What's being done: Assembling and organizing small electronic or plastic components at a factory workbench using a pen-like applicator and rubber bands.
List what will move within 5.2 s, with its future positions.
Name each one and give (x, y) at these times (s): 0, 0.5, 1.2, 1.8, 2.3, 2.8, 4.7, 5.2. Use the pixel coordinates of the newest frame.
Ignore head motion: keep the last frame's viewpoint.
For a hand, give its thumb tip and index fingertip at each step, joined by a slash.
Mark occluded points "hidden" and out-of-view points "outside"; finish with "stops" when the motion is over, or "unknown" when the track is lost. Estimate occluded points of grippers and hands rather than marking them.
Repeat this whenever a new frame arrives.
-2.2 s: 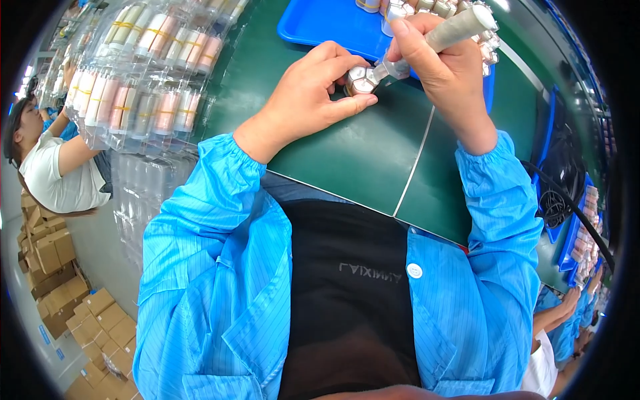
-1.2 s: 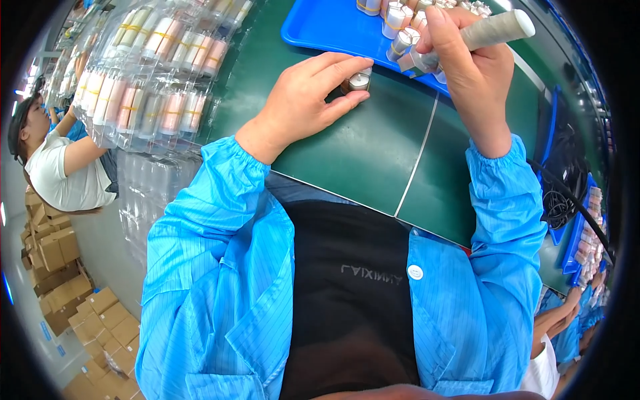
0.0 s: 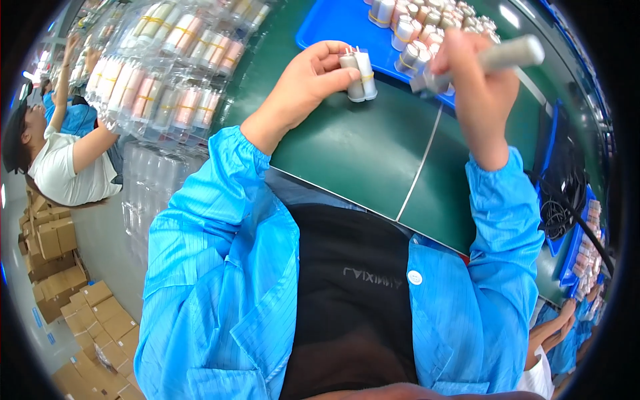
pen-like applicator with wrapped handle: (482, 62) (336, 189) (347, 189) (342, 188) (352, 169) (463, 58) (446, 53) (469, 46)
rubber-banded bundle of small tubes: (358, 76) (321, 52) (137, 23) hidden hidden hidden hidden hidden
rubber-banded bundle of small tubes: (381, 11) (381, 11) (381, 11) (381, 11) (368, 11) (384, 91) (377, 88) (373, 88)
left hand: (356, 69)/(359, 51) (300, 36)/(331, 32) (134, 22)/(124, 23) (370, 19)/outside (380, 22)/outside (378, 108)/(388, 78) (383, 106)/(380, 76) (366, 97)/(383, 67)
right hand: (436, 43)/(432, 68) (334, 171)/(354, 171) (344, 172)/(352, 173) (340, 168)/(361, 167) (344, 155)/(367, 152) (430, 41)/(428, 64) (416, 36)/(420, 63) (444, 24)/(439, 49)

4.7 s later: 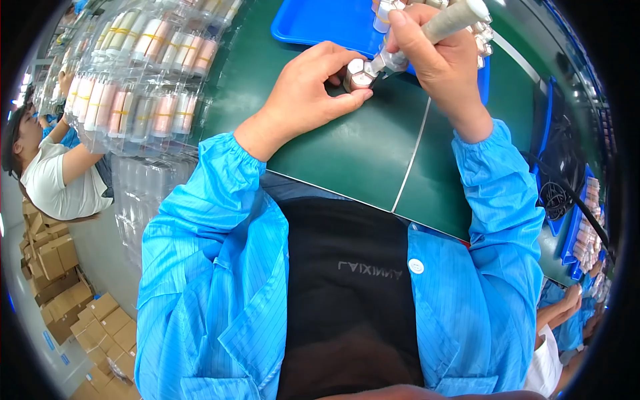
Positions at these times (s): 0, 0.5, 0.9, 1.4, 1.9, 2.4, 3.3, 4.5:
pen-like applicator with wrapped handle: (432, 33) (457, 24) (437, 29) (418, 30) (444, 34) (432, 103) (341, 188) (332, 174)
rubber-banded bundle of small tubes: (359, 76) (356, 76) (356, 76) (355, 76) (360, 76) (349, 67) (54, 52) hidden
left hand: (368, 94)/(362, 63) (348, 86)/(364, 53) (358, 92)/(359, 55) (364, 95)/(361, 61) (359, 96)/(356, 63) (351, 76)/(353, 48) unknown
right hand: (397, 17)/(403, 46) (427, 2)/(424, 29) (402, 13)/(403, 39) (382, 23)/(390, 47) (414, 11)/(408, 43) (375, 79)/(399, 89) (332, 172)/(357, 171) (326, 165)/(358, 153)

